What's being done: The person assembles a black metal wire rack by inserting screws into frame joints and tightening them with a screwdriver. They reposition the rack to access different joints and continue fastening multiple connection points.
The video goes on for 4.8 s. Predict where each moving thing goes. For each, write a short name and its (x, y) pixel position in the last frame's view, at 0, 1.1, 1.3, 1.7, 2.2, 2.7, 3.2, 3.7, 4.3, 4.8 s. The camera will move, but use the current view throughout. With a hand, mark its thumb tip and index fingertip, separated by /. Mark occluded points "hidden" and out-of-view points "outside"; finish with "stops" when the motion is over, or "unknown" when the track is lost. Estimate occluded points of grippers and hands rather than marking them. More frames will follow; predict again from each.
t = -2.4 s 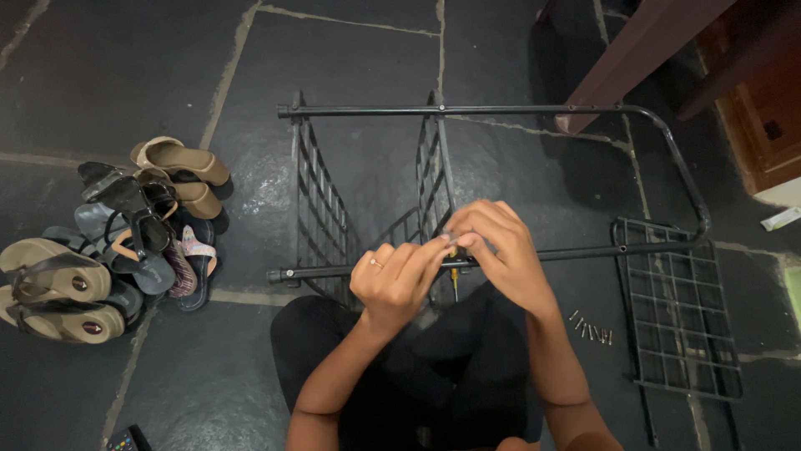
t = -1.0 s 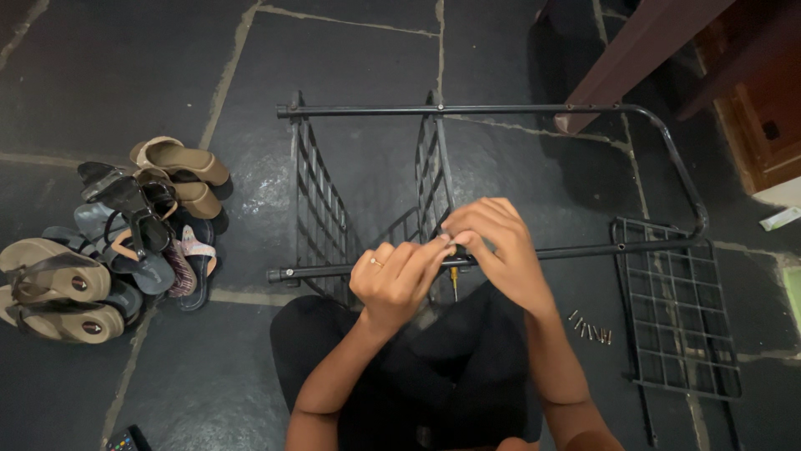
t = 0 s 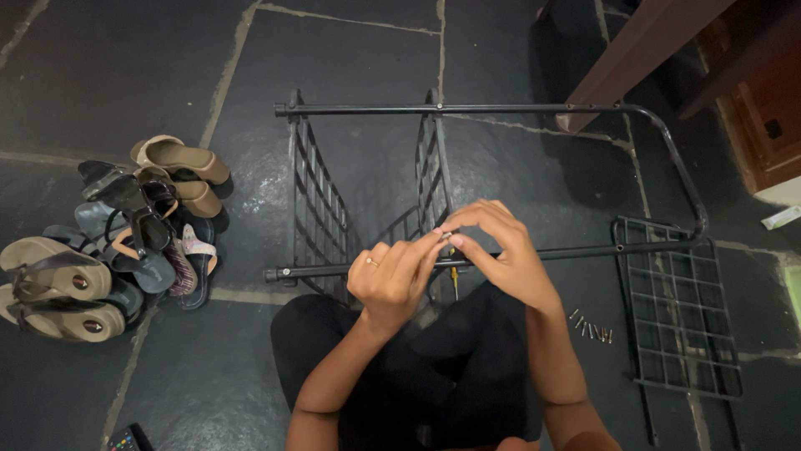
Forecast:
left hand: (440, 237)/(436, 228) (442, 243)/(441, 232) (445, 241)/(438, 232) (446, 242)/(437, 237) (444, 240)/(429, 240) (442, 241)/(432, 236) (444, 242)/(434, 234) (440, 237)/(421, 254) stops
right hand: (451, 239)/(447, 229) (449, 237)/(450, 241) (451, 235)/(447, 230) (460, 225)/(458, 224) (452, 239)/(450, 234) (454, 239)/(451, 232) (453, 238)/(453, 231) (450, 243)/(449, 237) stops

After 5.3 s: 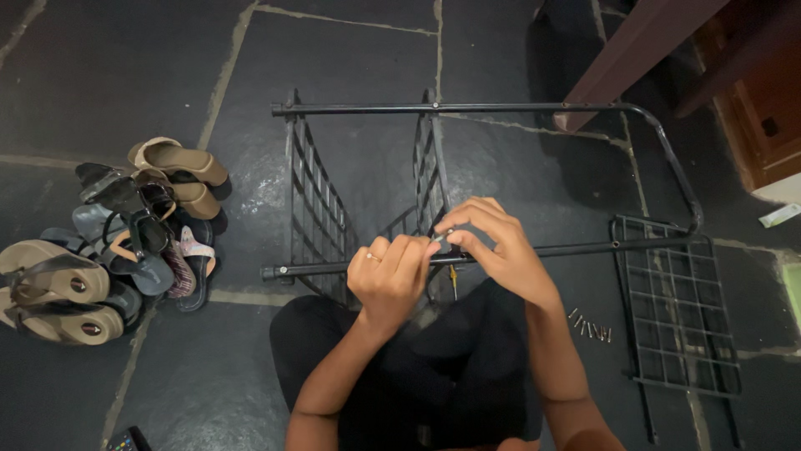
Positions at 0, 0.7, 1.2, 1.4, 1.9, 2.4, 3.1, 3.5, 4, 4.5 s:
right hand: (448, 238)/(443, 232) (449, 246)/(447, 235) (450, 250)/(446, 236) (450, 255)/(449, 242) (451, 250)/(451, 242) (445, 249)/(449, 233) (447, 241)/(448, 235) (448, 246)/(443, 231) (448, 244)/(445, 236) (450, 236)/(449, 238)

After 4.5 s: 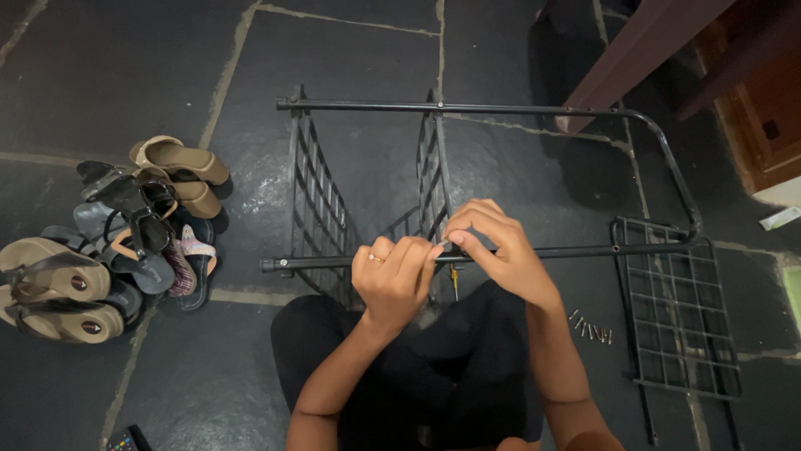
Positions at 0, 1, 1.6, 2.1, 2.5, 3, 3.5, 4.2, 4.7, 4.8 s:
left hand: (440, 242)/(427, 251) (438, 244)/(427, 247) (425, 242)/(431, 234) (436, 240)/(435, 237) (424, 236)/(434, 229) (440, 243)/(432, 232) (437, 241)/(434, 234) (442, 242)/(434, 236) stops

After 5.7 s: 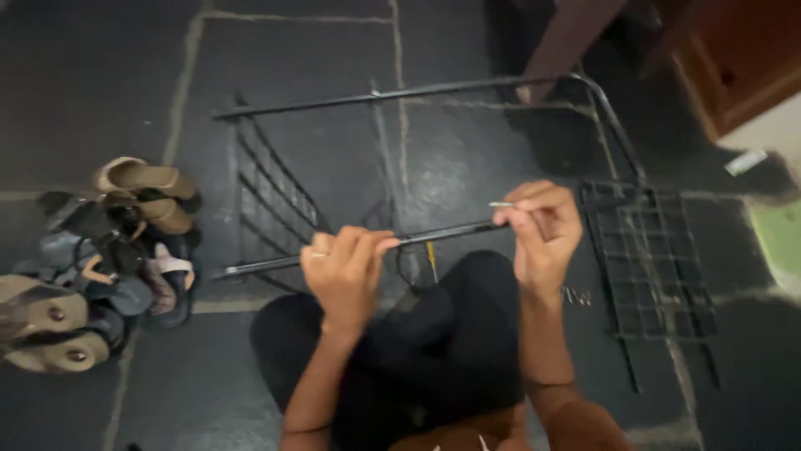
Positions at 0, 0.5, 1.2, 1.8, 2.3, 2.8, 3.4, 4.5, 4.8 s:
black metal wire rack: (407, 173) (407, 173) (407, 173) (407, 173) (403, 186) (443, 182) (414, 184) (415, 174) (403, 174)
long silver screw: (502, 204) (540, 260) hidden hidden hidden hidden hidden hidden hidden
yellow-handled screwdriver: (431, 256) (431, 256) (431, 256) (431, 256) (460, 235) (488, 216) (462, 270) (425, 268) (431, 276)
left hand: (396, 237)/(385, 236) (344, 285)/(330, 268) (393, 273)/(388, 252) (262, 328)/(227, 327) (268, 286)/(263, 264) (336, 282)/(320, 254) (345, 280)/(317, 256) (354, 280)/(323, 256) (353, 278)/(316, 257)
right hand: (513, 213)/(525, 210) (541, 250)/(545, 246) (551, 271)/(551, 272) (402, 242)/(407, 226) (394, 249)/(402, 231) (482, 190)/(494, 174) (445, 266)/(450, 241) (418, 252)/(427, 247) (426, 257)/(431, 247)

